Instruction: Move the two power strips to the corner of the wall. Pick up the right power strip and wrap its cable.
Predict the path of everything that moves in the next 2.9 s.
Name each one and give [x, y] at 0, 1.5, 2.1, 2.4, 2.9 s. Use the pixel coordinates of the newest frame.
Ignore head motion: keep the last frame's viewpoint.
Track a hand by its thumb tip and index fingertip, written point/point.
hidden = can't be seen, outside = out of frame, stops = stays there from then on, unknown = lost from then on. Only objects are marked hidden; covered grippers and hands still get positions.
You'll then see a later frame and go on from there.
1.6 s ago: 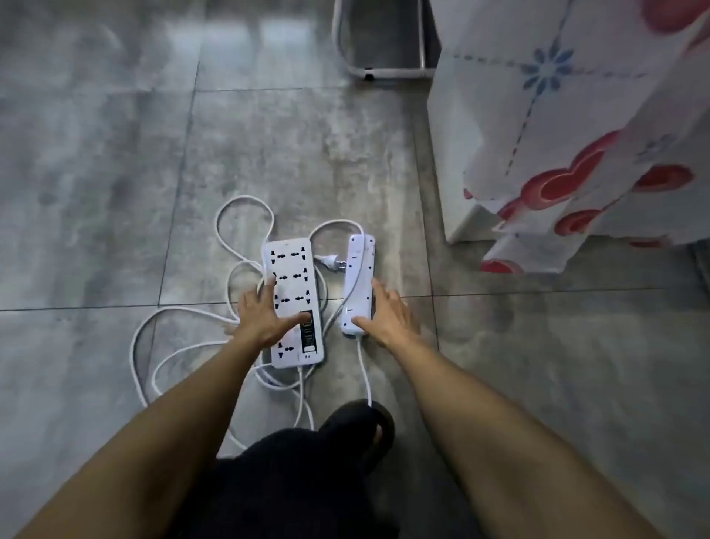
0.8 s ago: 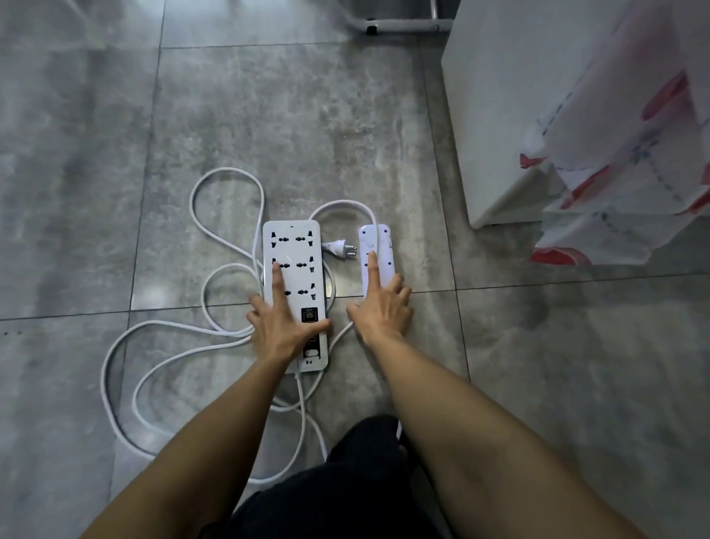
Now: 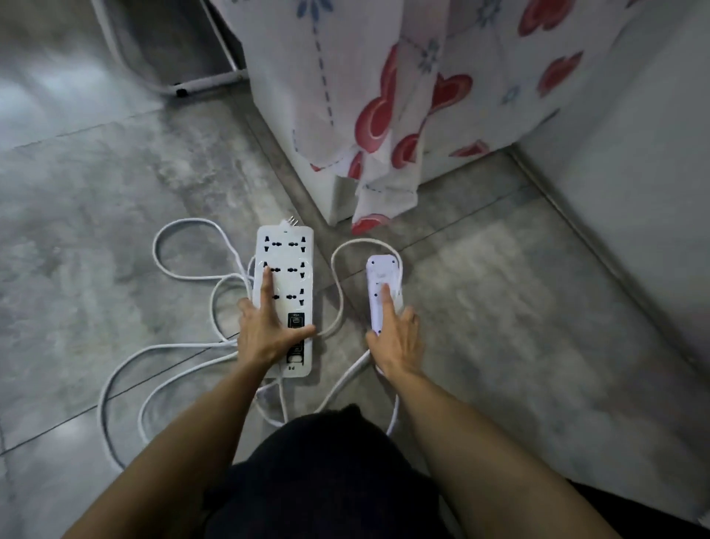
large white power strip with black panel: [285, 298] [614, 357] [593, 358] [578, 357] [578, 357]
slim white power strip: [384, 298] [653, 420] [639, 412] [672, 402] outside
left hand: [318, 331]/[269, 266] [601, 391]/[603, 317] [582, 388]/[576, 323] [656, 348]/[613, 336] outside
right hand: [371, 328]/[389, 285] [619, 426]/[663, 437] [609, 424]/[640, 444] [634, 416]/[674, 434] [673, 396]/outside

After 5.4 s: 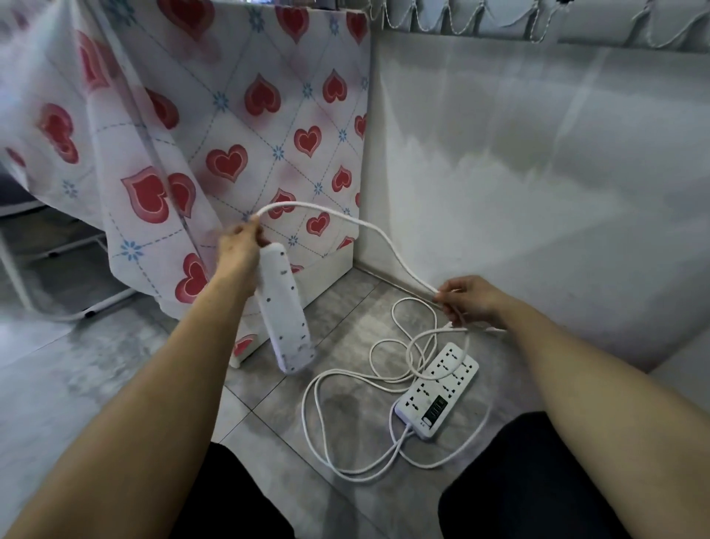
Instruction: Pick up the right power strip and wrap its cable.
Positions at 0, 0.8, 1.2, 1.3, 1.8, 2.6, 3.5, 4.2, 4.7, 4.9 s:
slim white power strip: [284, 309] [314, 335] [317, 343] [293, 342] [302, 342] [291, 339] [305, 336] [324, 346] [314, 356] [311, 345]
left hand: [258, 217]/[266, 232] [337, 255]/[346, 273] [329, 235]/[318, 254] [307, 234]/[302, 252] [334, 240]/[326, 260] [271, 225]/[273, 245] [314, 238]/[316, 254] [328, 221]/[331, 262] [320, 230]/[304, 258] [294, 222]/[284, 250]
right hand: [435, 301]/[439, 305] [356, 251]/[358, 261] [389, 246]/[414, 280] [417, 248]/[441, 279] [408, 291]/[419, 274] [416, 294]/[424, 312] [330, 296]/[328, 301] [361, 221]/[360, 236] [386, 250]/[395, 272] [406, 270]/[414, 290]

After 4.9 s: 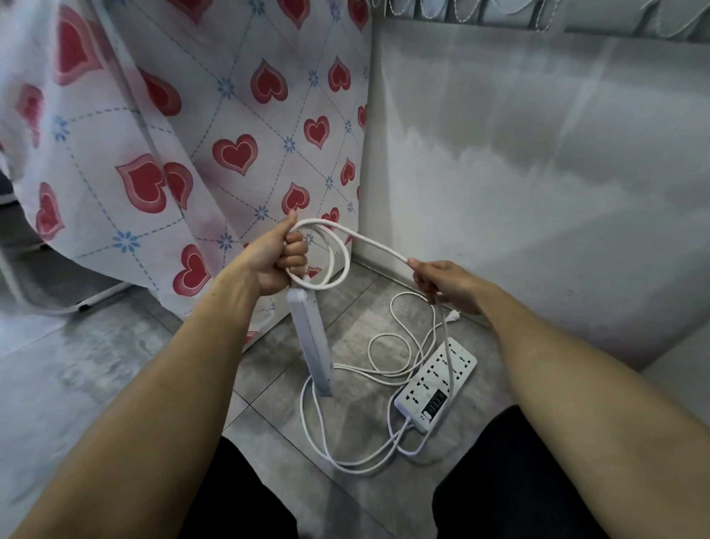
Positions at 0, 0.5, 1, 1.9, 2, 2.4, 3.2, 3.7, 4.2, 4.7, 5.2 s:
slim white power strip: [312, 339] [290, 333] [295, 330] [315, 345] [318, 342] [329, 347] [306, 342] [307, 343] [300, 332] [318, 344] [315, 339]
left hand: [295, 213]/[285, 241] [268, 225]/[271, 233] [317, 228]/[329, 246] [316, 228]/[332, 249] [321, 221]/[338, 250] [325, 207]/[324, 249] [256, 211]/[274, 244] [269, 212]/[288, 243] [284, 214]/[294, 238] [337, 234]/[336, 260] [288, 194]/[289, 233]
right hand: [408, 263]/[416, 283] [417, 292]/[430, 294] [351, 270]/[344, 268] [342, 228]/[357, 264] [350, 215]/[364, 250] [359, 212]/[361, 254] [400, 256]/[396, 265] [389, 282]/[393, 290] [337, 299]/[337, 306] [327, 249]/[357, 239] [395, 281]/[400, 296]

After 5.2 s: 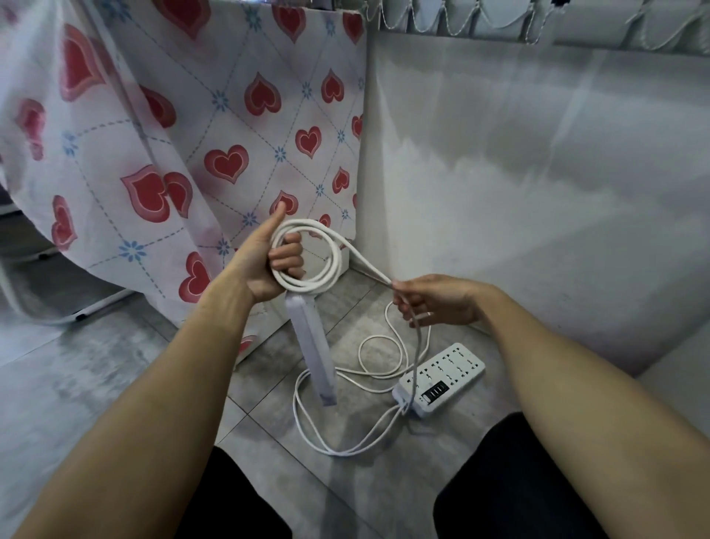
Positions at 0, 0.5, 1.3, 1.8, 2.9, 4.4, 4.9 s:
slim white power strip: [312, 347] [304, 344] [304, 317] [284, 331] [321, 337] [335, 359] [322, 344]
left hand: [284, 204]/[286, 242] [291, 202]/[280, 246] [242, 206]/[267, 226] [289, 210]/[314, 252] [260, 215]/[278, 240] [330, 209]/[340, 267] [361, 233]/[350, 270]
right hand: [391, 289]/[396, 304] [416, 208]/[409, 221] [412, 284]/[419, 284] [337, 264]/[337, 269] [392, 267]/[397, 276] [347, 250]/[358, 236] [372, 248]/[374, 252]

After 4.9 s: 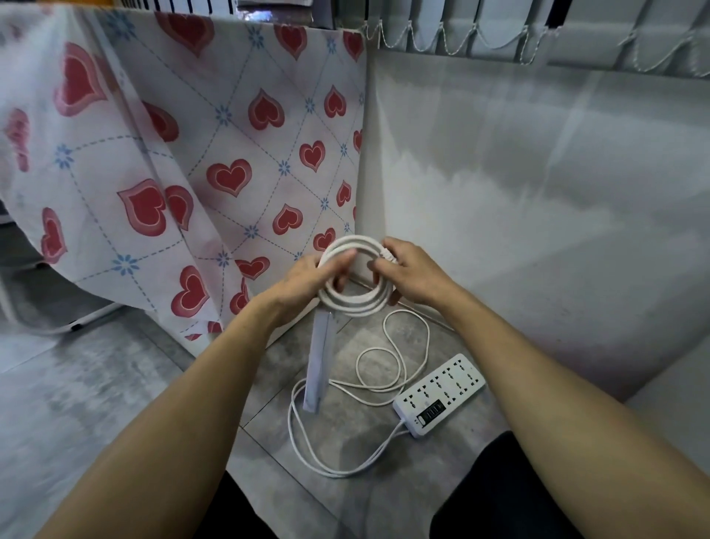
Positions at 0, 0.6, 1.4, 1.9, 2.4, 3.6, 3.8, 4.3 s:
slim white power strip: [319, 359] [313, 361] [324, 361] [292, 370] [319, 363] [322, 370] [320, 362] [341, 338]
left hand: [360, 248]/[349, 284] [352, 263]/[343, 281] [358, 267]/[355, 262] [343, 276]/[339, 273] [337, 267]/[341, 278] [349, 258]/[350, 267] [338, 248]/[347, 266] [319, 330]/[332, 379]
right hand: [370, 262]/[373, 266] [398, 260]/[397, 259] [357, 269]/[358, 284] [360, 307]/[372, 299] [346, 303]/[365, 282] [360, 281]/[363, 285] [357, 267]/[363, 275] [379, 249]/[390, 256]

